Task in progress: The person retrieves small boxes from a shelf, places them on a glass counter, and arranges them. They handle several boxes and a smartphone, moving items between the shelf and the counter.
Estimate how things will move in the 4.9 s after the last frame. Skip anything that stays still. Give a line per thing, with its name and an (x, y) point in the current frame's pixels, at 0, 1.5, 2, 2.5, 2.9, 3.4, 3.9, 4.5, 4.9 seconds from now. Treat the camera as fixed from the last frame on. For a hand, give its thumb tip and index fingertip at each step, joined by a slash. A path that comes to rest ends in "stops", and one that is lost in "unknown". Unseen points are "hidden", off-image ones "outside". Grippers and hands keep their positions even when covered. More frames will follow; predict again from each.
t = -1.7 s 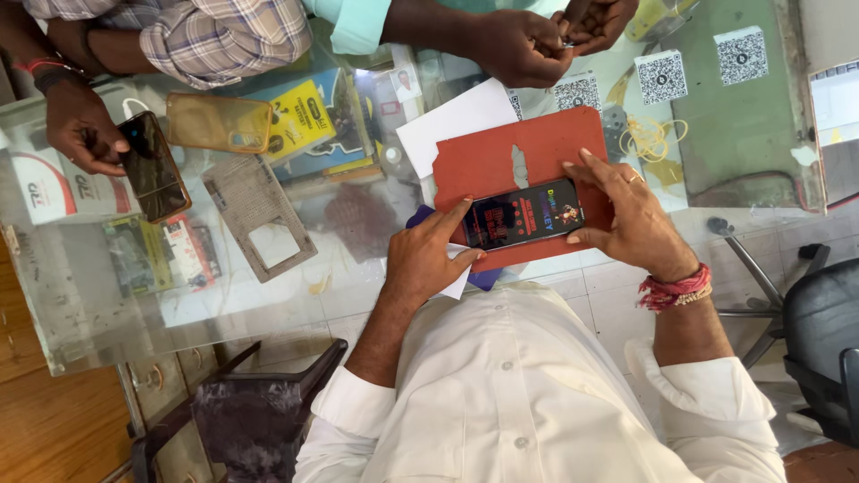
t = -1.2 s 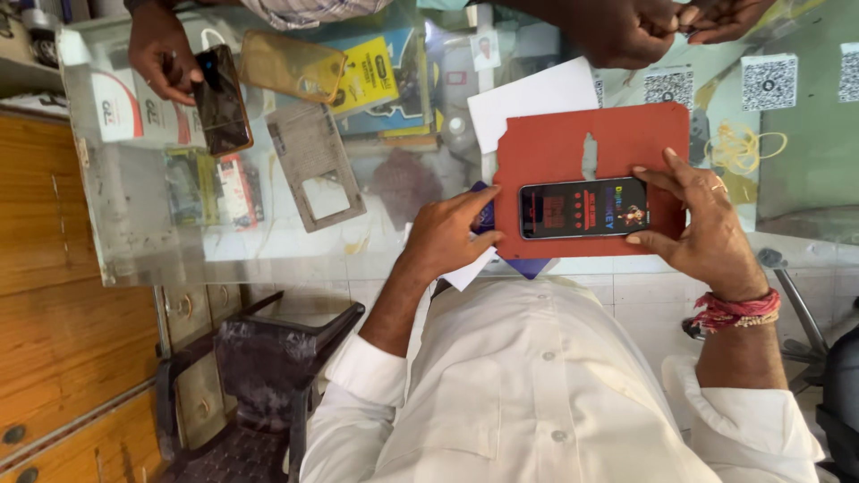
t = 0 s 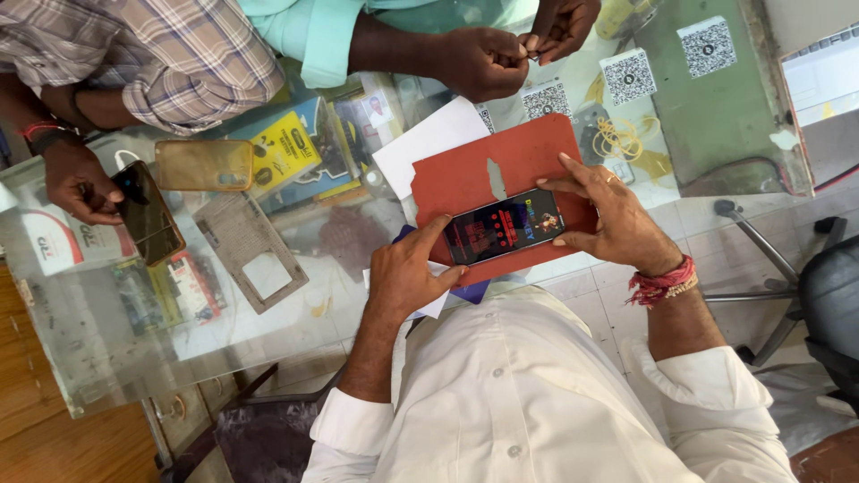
black printed screen protector: (503, 227) (503, 225) (505, 223) (502, 226) (501, 226) (505, 222) (523, 199) (500, 224) (500, 224)
white paper sheet: (427, 298) (427, 298) (427, 298) (427, 298) (427, 298) (427, 298) (427, 298) (326, 310) (414, 296)
left hand: (462, 271)/(444, 216) (463, 280)/(439, 211) (463, 275)/(439, 216) (460, 274)/(442, 216) (461, 276)/(441, 212) (460, 271)/(443, 215) (461, 277)/(436, 220) (303, 306)/(293, 297) (397, 277)/(396, 267)
right hand: (556, 247)/(563, 153) (552, 245)/(555, 154) (552, 245)/(554, 154) (553, 247)/(560, 151) (553, 245)/(560, 151) (559, 237)/(564, 152) (567, 213)/(575, 124) (551, 247)/(552, 155) (553, 230)/(558, 157)

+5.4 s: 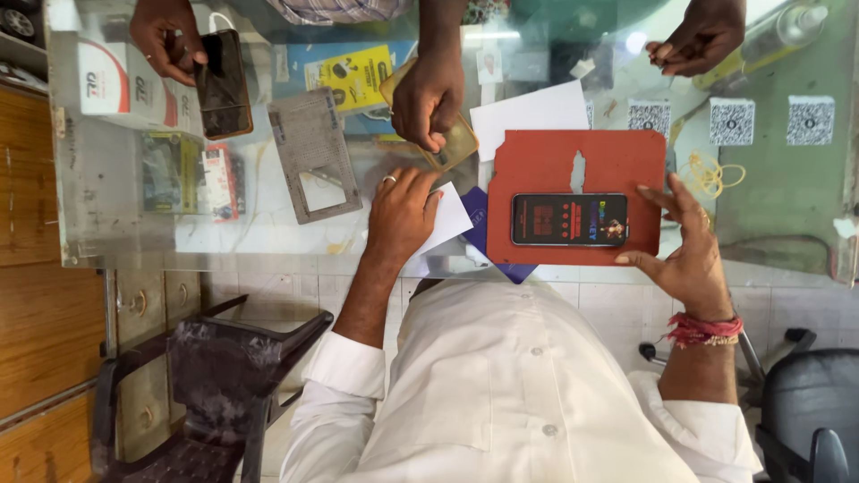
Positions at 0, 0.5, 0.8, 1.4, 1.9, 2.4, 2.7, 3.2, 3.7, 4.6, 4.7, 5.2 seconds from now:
black printed screen protector: (569, 220) (569, 220) (569, 224) (569, 218) (569, 218) (569, 218) (569, 218) (569, 218) (569, 218) (700, 170) (697, 170) (603, 178)
blue smartphone: hidden hidden hidden hidden hidden hidden hidden hidden hidden (585, 220) (585, 221) (561, 215)
white paper sheet: (443, 219) (395, 230) (405, 225) (433, 228) (422, 211) (414, 227) (436, 281) (417, 248) (397, 222) (405, 198) stops
left hand: (439, 195)/(436, 178) (484, 233)/(484, 197) (506, 259)/(509, 190) (452, 209)/(434, 177) (463, 226)/(439, 178) (490, 248)/(484, 208) (486, 222)/(480, 195) (432, 260)/(426, 241) (449, 238)/(434, 213) (567, 242)/(576, 190) (565, 242)/(573, 196) (532, 206)/(535, 203)
right hand: (613, 262)/(674, 174) (604, 256)/(648, 160) (600, 256)/(625, 163) (601, 253)/(624, 165) (601, 247)/(639, 163) (607, 257)/(646, 176) (582, 252)/(606, 168) (648, 223)/(715, 180) (509, 262)/(512, 253) (683, 211)/(774, 148) (679, 210)/(772, 149) (609, 221)/(658, 159)

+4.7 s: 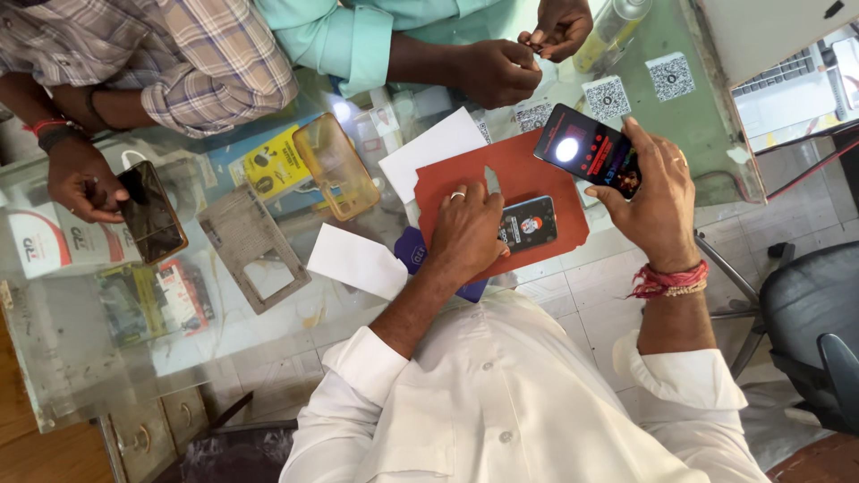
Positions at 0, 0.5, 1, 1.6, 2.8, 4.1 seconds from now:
black printed screen protector: (591, 152) (516, 183) (524, 175) stops
blue smartphone: (514, 227) (477, 235) (451, 250) (458, 255) (441, 249) (485, 251)
left hand: (505, 250)/(495, 208) (450, 235)/(449, 232) (432, 253)/(427, 257) (439, 261)/(434, 264) (449, 268)/(445, 252) (473, 264)/(487, 232)
right hand: (585, 192)/(632, 120) (530, 222)/(548, 156) (516, 228)/(529, 167) (505, 252)/(489, 234) (470, 245)/(473, 206) (548, 204)/(538, 220)

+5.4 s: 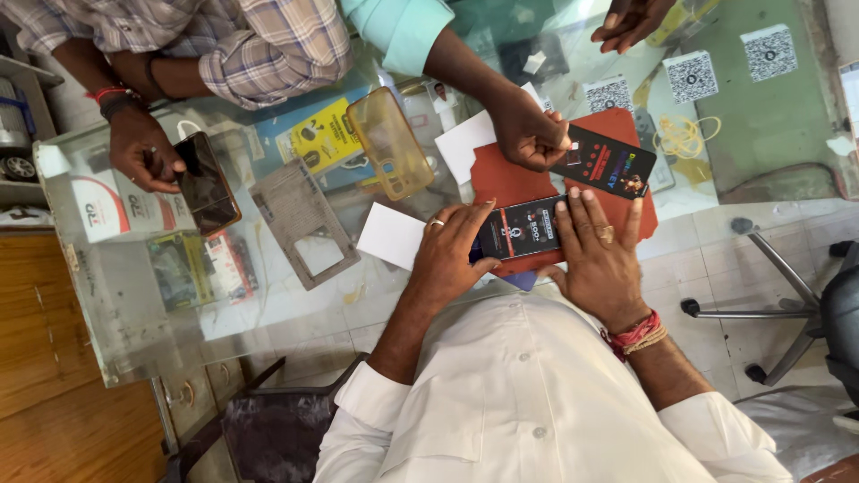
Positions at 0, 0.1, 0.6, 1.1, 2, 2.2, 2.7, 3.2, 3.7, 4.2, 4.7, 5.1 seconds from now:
blue smartphone: (523, 228) (526, 227) (539, 227) (541, 223) (540, 227) (540, 227) (540, 227) (547, 227) (561, 220) (570, 241) (562, 224) (538, 226)
white paper sheet: (392, 236) (392, 236) (392, 236) (392, 236) (401, 236) (407, 240) stops
small SIM card tray: (573, 154) (573, 154) (573, 154) (573, 154) (573, 154) (573, 154) (573, 154) (578, 142) (573, 141) (634, 196) (637, 212) (621, 214)
left hand: (498, 267)/(491, 200) (497, 267)/(487, 198) (497, 267)/(489, 205) (502, 266)/(491, 203) (453, 285)/(447, 255) (440, 266)/(441, 251) (416, 236)/(406, 239) (535, 248)/(530, 216) (557, 242)/(549, 184) (569, 245)/(564, 234) (560, 225)/(557, 197) (606, 221)/(603, 214)
right hand: (532, 266)/(562, 203) (516, 276)/(550, 201) (555, 258)/(605, 192) (510, 280)/(524, 223) (458, 287)/(484, 228) (481, 281)/(501, 249) (616, 250)/(622, 256) (578, 146)/(579, 143) (577, 141)/(574, 140) (638, 199)/(635, 198) (644, 210)/(641, 204) (625, 213)/(625, 203)

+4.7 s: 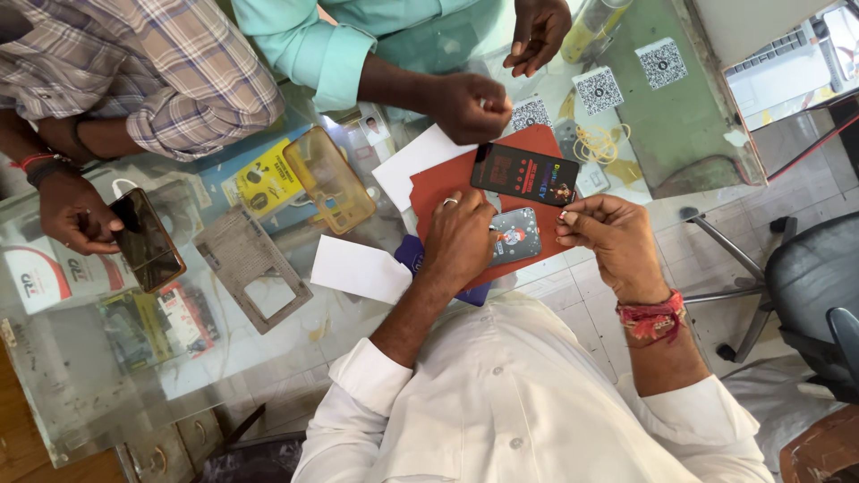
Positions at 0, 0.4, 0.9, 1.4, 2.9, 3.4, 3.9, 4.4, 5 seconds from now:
blue smartphone: (499, 237) (477, 242) (477, 242) (477, 242) (477, 242) (497, 240) (504, 246) (508, 261) (517, 261)
small SIM card tray: (561, 219) (545, 222) (539, 230) (537, 242) (534, 244) (572, 230) (564, 225) hidden hidden
left hand: (499, 238)/(492, 212) (537, 230)/(534, 223) (533, 229)/(536, 229) (533, 240)/(534, 242) (530, 244)/(530, 245) (510, 250)/(497, 222) (515, 248)/(502, 232) (520, 259)/(512, 254) (518, 254)/(510, 254)
right hand: (571, 215)/(568, 210) (554, 220)/(553, 211) (548, 228)/(547, 217) (546, 236)/(544, 227) (542, 245)/(538, 239) (577, 231)/(575, 224) (572, 225)/(568, 220) (545, 245)/(535, 240) (536, 246)/(536, 244)

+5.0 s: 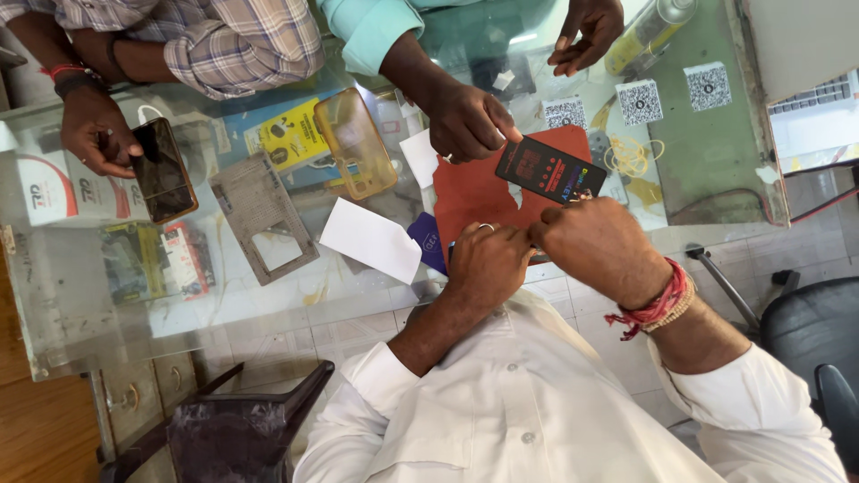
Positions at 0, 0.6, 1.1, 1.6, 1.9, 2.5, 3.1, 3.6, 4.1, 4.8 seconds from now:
black printed screen protector: (550, 172) (550, 172) (550, 172) (550, 172) (550, 172) (547, 171) (539, 213) (510, 227) stops
blue smartphone: (530, 255) (534, 248) (528, 244) (514, 231) (508, 231) (507, 229) (498, 235) (495, 248) (494, 236) hidden
left hand: (532, 249)/(523, 248) (529, 247)/(523, 246) (526, 244)/(519, 237) (501, 259)/(498, 207) (483, 270)/(476, 214) (471, 267)/(461, 198) (460, 259)/(445, 193) (468, 264)/(451, 187) (465, 262)/(451, 186) (464, 262)/(458, 186)
right hand: (553, 242)/(553, 241) (561, 247)/(555, 239) (562, 241)/(572, 215) (551, 232)/(551, 221) (545, 233)/(557, 212) (575, 216)/(589, 163) (580, 213)/(577, 191) (539, 226)/(540, 198) (540, 262)/(541, 194) (554, 253)/(573, 180)

